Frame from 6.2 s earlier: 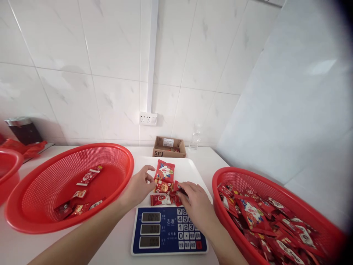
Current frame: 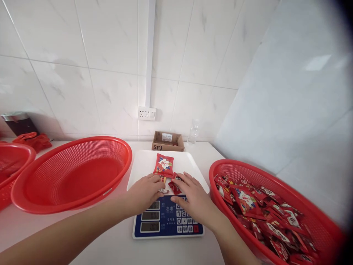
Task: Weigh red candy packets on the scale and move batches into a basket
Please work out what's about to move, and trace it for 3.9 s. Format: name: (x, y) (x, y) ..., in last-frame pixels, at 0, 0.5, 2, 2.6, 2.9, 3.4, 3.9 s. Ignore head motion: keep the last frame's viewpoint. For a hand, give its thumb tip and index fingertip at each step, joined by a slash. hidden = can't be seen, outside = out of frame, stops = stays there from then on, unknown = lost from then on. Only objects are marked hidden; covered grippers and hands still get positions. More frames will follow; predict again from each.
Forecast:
large red packet with white and blue picture: (164, 164) (164, 164) (164, 164) (164, 164) (164, 164) (162, 166) (161, 177)
red and gold candy packet: (162, 180) (162, 180) (162, 180) (153, 180) (158, 186) (117, 190) (67, 195)
red candy packet with round white logo: (164, 191) (150, 186) (82, 192) stops
small red and black candy packet: (180, 182) (177, 180) (170, 183) (92, 163) stops
left hand: (162, 192)/(164, 193) (152, 176)/(160, 173) (151, 193)/(159, 176) (131, 180)/(134, 171) (152, 191)/(157, 188) (108, 166)/(108, 163) (152, 187)/(155, 164)
right hand: (170, 197)/(171, 181) (178, 188)/(174, 191) (169, 188)/(166, 181) (160, 184)/(152, 179) (161, 191)/(157, 185) (165, 177)/(160, 165) (170, 174)/(166, 176)

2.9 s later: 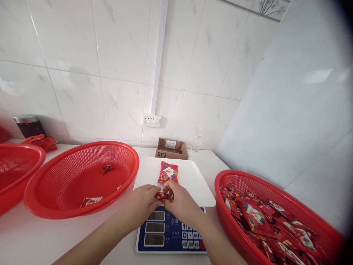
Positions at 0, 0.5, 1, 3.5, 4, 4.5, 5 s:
large red packet with white and blue picture: (168, 173) (167, 174) (168, 186) hidden hidden (82, 182) (82, 182)
red and gold candy packet: (164, 195) (122, 198) (73, 201) hidden hidden hidden hidden
square red packet with gold print: hidden hidden hidden hidden hidden (189, 169) (162, 175)
red candy packet with white label: hidden hidden hidden hidden hidden (194, 183) (172, 188)
left hand: (158, 200)/(163, 198) (114, 172)/(114, 169) (157, 196)/(161, 172) unknown
right hand: (166, 201)/(163, 195) (170, 186)/(165, 173) (176, 183)/(172, 186) (233, 227)/(222, 205) unknown

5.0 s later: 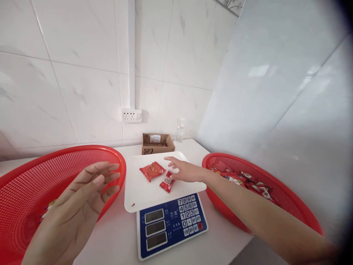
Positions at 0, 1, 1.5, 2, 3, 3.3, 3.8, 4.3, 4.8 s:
red candy packet with white label: (168, 181) (168, 181) (168, 181) (168, 181) (168, 181) (168, 181) (168, 181) (162, 188) (164, 189)
dark red and white candy packets: hidden hidden hidden (206, 167) (175, 171) (174, 170) (170, 173) (174, 171) (174, 171)

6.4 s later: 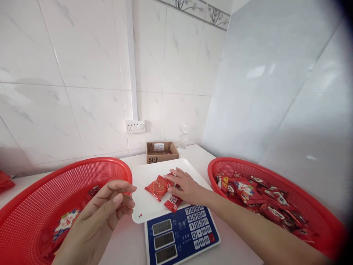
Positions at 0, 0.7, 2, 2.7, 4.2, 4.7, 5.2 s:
right hand: (167, 190)/(164, 178) (168, 208)/(163, 197) (179, 206)/(171, 180) (220, 184)/(214, 183) unknown

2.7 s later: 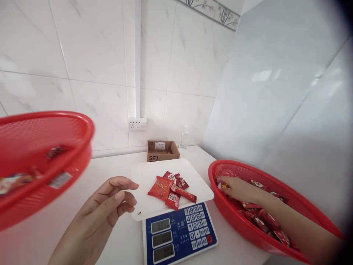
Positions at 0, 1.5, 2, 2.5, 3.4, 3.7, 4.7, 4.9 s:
red candy packet with white label: (173, 199) (173, 199) (173, 199) (173, 199) (176, 205) (171, 205) (91, 203) (91, 203)
long thin red candy packet: (185, 194) (185, 194) (185, 194) (185, 194) (143, 179) hidden hidden hidden

